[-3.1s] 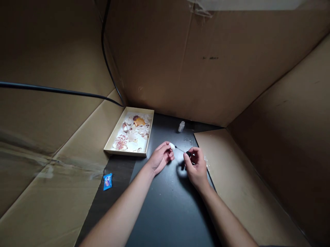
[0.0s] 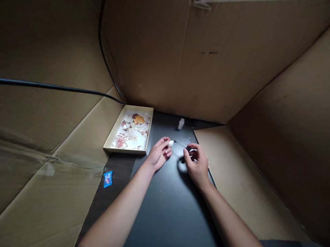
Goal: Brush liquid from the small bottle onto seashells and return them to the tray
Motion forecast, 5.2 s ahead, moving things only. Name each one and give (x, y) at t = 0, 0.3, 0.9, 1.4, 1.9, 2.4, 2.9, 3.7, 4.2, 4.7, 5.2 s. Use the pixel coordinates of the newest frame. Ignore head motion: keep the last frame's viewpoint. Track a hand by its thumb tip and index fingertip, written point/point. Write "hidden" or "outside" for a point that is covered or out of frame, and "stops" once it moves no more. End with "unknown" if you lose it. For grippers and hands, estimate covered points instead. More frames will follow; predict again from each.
left hand: (171, 142)/(168, 140) (171, 142)/(169, 141) (172, 143)/(170, 141) (173, 143)/(170, 142) (173, 142)/(172, 142) (175, 147)/(172, 142) (175, 147)/(172, 143) (176, 148)/(172, 144) (177, 148)/(173, 144) stops

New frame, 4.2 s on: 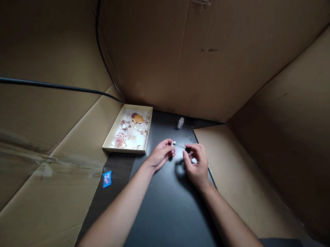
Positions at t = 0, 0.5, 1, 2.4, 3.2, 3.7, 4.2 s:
left hand: (177, 147)/(173, 144) (176, 147)/(173, 144) (177, 148)/(172, 146) (173, 141)/(171, 143) (169, 141)/(167, 144) (174, 147)/(169, 147) (180, 152)/(173, 149)

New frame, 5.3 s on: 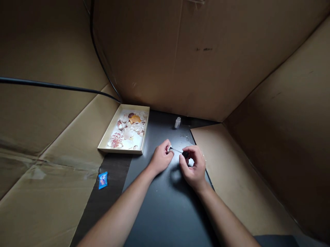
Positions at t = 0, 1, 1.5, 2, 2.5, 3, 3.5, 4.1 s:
left hand: (171, 152)/(168, 152) (171, 152)/(168, 153) (171, 151)/(169, 148) (174, 149)/(171, 146) (173, 150)/(172, 147) (171, 151)/(171, 148) (173, 149)/(172, 148) (175, 148)/(170, 152)

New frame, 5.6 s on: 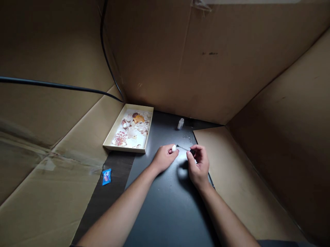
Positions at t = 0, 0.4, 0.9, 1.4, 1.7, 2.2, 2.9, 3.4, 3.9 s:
small white seashell: (174, 148) (174, 148) (175, 149) (174, 148) (172, 141) hidden hidden hidden hidden
left hand: (179, 150)/(172, 155) (179, 150)/(172, 155) (179, 151)/(173, 156) (179, 151)/(171, 155) (179, 143)/(170, 149) (139, 134)/(143, 132) (145, 133)/(146, 131) (143, 128)/(145, 130) (152, 131)/(150, 132)

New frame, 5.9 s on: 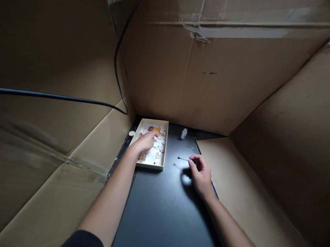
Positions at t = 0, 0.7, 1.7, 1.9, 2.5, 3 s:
black bottle cap with brush: (191, 161) (190, 161) (190, 161) (190, 161) (190, 160) (192, 152)
shallow cardboard tray of seashells: (148, 144) (148, 144) (145, 138) (140, 133) (136, 136) (136, 137)
left hand: (152, 140)/(157, 138) (147, 142)/(152, 139) (163, 145)/(161, 145) (158, 140)/(155, 141) (154, 141)/(152, 141) (173, 147)/(175, 144)
right hand: (189, 159)/(189, 160) (189, 159)/(189, 160) (189, 159)/(189, 160) (189, 159)/(189, 160) (189, 159)/(189, 160) (190, 149)/(192, 148)

